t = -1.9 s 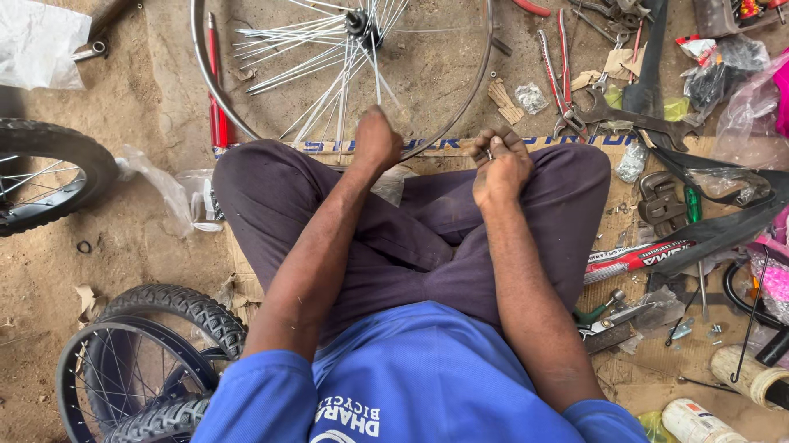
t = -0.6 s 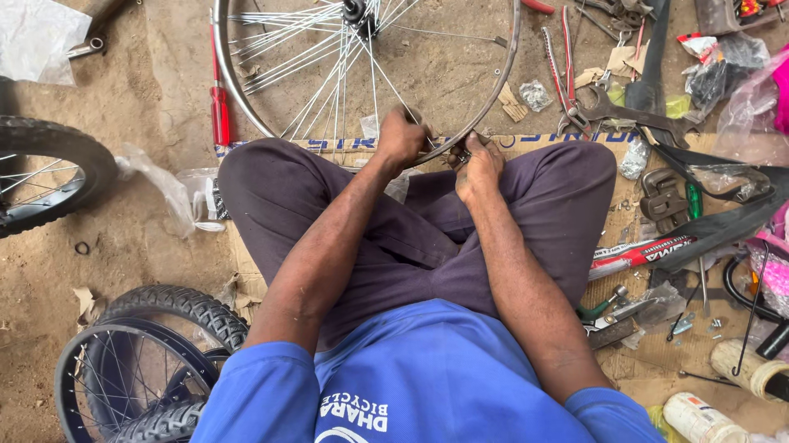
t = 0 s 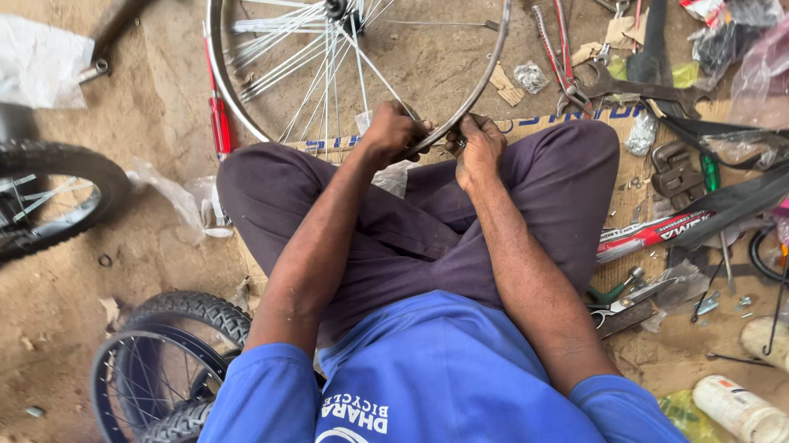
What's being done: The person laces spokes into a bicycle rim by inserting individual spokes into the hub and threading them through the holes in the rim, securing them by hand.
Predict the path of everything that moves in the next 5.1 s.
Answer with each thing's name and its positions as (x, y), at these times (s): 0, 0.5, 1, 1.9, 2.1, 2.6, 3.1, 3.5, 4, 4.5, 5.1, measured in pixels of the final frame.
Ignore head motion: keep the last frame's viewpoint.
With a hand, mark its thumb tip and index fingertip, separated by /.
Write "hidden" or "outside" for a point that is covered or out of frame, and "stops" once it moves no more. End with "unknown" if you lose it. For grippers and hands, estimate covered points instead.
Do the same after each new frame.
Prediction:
silver bicycle wheel with hub and spokes: (354, 25) (365, 44) (366, 41) (344, 30) (341, 36) (340, 29) (339, 24) (335, 24) (335, 22) (332, 21) (320, 30)
left hand: (429, 120)/(421, 130) (421, 99)/(423, 115) (408, 117)/(414, 124) (416, 120)/(409, 132) (416, 119)/(409, 130) (416, 120)/(407, 129) (416, 120)/(406, 130) (412, 123)/(400, 129) (407, 126)/(398, 137) (363, 121)/(359, 125) (350, 61)/(362, 79)
right hand: (466, 114)/(462, 115) (467, 112)/(464, 112) (469, 114)/(464, 106) (420, 155)/(421, 151) (421, 154)/(423, 147) (424, 148)/(424, 136) (434, 135)/(418, 144) (430, 134)/(414, 140) (435, 131)/(408, 149) (440, 109)/(436, 113) (389, 5)/(395, 12)

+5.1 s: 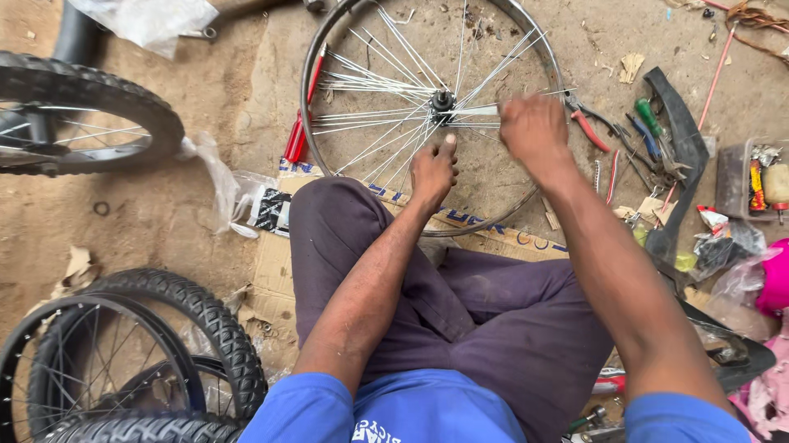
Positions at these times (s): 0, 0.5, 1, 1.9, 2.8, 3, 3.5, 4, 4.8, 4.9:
silver bicycle wheel with hub and spokes: (440, 107) (438, 106) (430, 108) (454, 119) (448, 114) (447, 114) (444, 111) (445, 109) (445, 111) (435, 105)
left hand: (456, 143)/(455, 160) (446, 140)/(445, 144) (462, 143)/(459, 146) (480, 212)/(472, 221) (484, 204)/(475, 211) (483, 208)/(474, 214) (482, 208)/(472, 212) (483, 213)/(472, 219) (470, 213)/(459, 218) (461, 207)/(457, 211)
right hand: (512, 118)/(510, 123) (461, 97)/(459, 105) (517, 216)/(514, 219) (499, 240)/(498, 236) (477, 238)/(477, 235) (477, 239)/(477, 235) (478, 235)/(478, 232) (481, 234)/(479, 229) (493, 234)/(470, 235) (489, 237)/(479, 235)

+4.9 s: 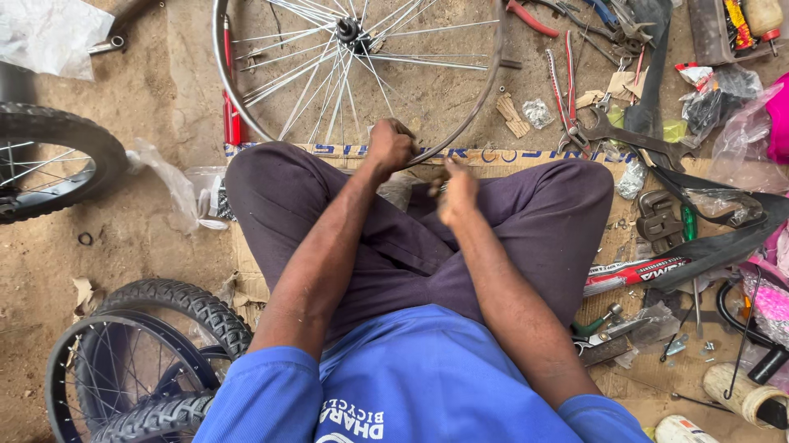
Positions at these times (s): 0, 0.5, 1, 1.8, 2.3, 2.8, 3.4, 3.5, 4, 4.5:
left hand: (416, 138)/(413, 143) (390, 122)/(375, 124) (416, 144)/(412, 154) (419, 144)/(416, 151) (407, 128)/(408, 142) (416, 143)/(411, 154) stops
right hand: (452, 160)/(442, 162) (464, 156)/(460, 150) (450, 147)/(450, 148) (446, 142)/(446, 142) (445, 145)/(444, 147) (427, 170)/(425, 165) (425, 171)/(424, 167) (426, 170)/(425, 166) (427, 169)/(430, 160) (429, 170)/(430, 158)

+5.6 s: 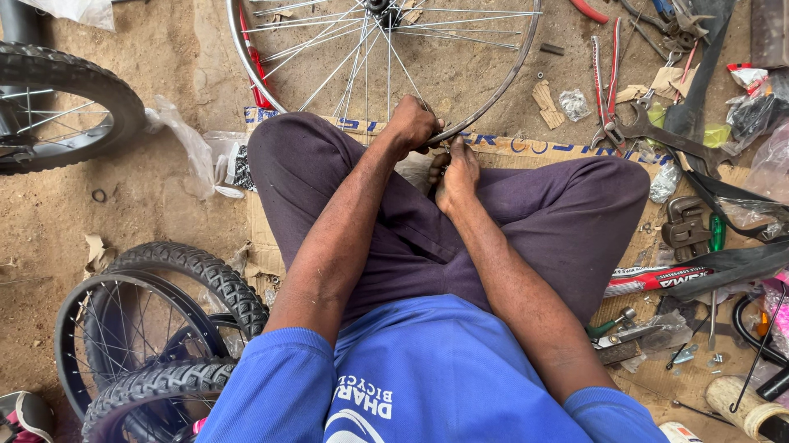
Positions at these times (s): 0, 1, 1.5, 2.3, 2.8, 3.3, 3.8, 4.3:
silver bicycle wheel with hub and spokes: (383, 18) (381, 16) (372, 10) (375, 7) (371, 9) (375, 9) (372, 19) outside
left hand: (446, 119)/(439, 133) (444, 123)/(435, 137) (410, 112)/(410, 112) (402, 51)/(402, 61) (388, 51)/(390, 54) (397, 54)/(395, 54) (417, 73)/(416, 64) (438, 136)/(436, 140)
right hand: (456, 143)/(447, 141) (469, 132)/(447, 139) (474, 137)/(470, 138) (467, 2)/(464, 1) (399, 5)/(400, 8) outside (464, 171)/(463, 169) (481, 135)/(482, 133)

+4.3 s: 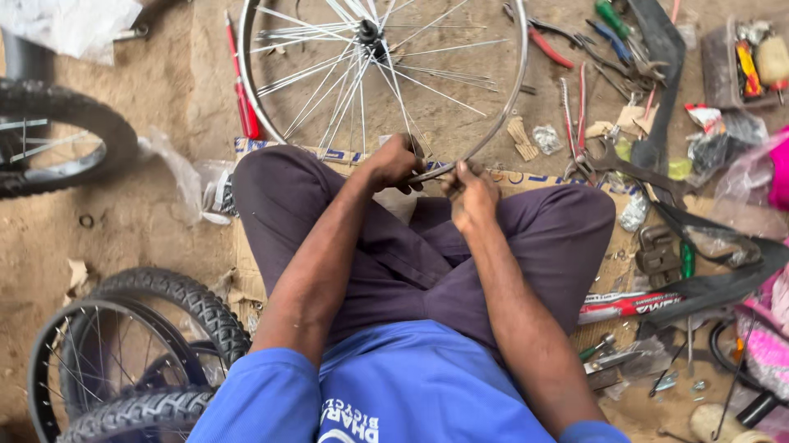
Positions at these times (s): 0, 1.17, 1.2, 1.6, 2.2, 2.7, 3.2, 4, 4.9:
silver bicycle wheel with hub and spokes: (378, 44) (347, 50) (346, 51) (344, 48) (346, 49) (346, 48) (358, 43) (349, 39) (355, 41)
left hand: (421, 166)/(420, 170) (426, 147)/(418, 148) (425, 147)/(417, 148) (424, 146)/(415, 149) (424, 149)/(417, 150) (412, 137)/(399, 133) (434, 153)/(423, 155) stops
right hand: (462, 164)/(462, 162) (429, 174)/(434, 168) (428, 174)/(434, 169) (424, 174)/(430, 172) (423, 173)/(430, 172) (424, 169)/(432, 164) (432, 167)/(438, 159) stops

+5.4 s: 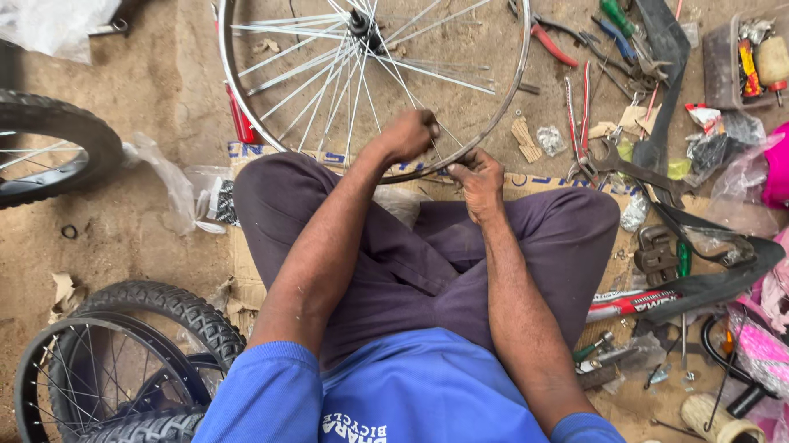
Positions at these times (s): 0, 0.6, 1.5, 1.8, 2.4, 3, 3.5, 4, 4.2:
silver bicycle wheel with hub and spokes: (370, 34) (373, 37) (368, 50) (424, 47) (396, 30) (389, 37) stops
left hand: (438, 128)/(435, 133) (440, 154)/(425, 171) (437, 143)/(428, 152) (443, 171)/(437, 170) (460, 141)/(453, 142) (456, 145)/(451, 149) (455, 145)/(451, 150) (445, 149)/(448, 153) (447, 148)/(448, 151)
right hand: (450, 166)/(453, 160) (492, 166)/(494, 155) (472, 156)/(472, 154) (477, 176)/(480, 176) (476, 175)/(477, 166) (458, 170)/(464, 168) stops

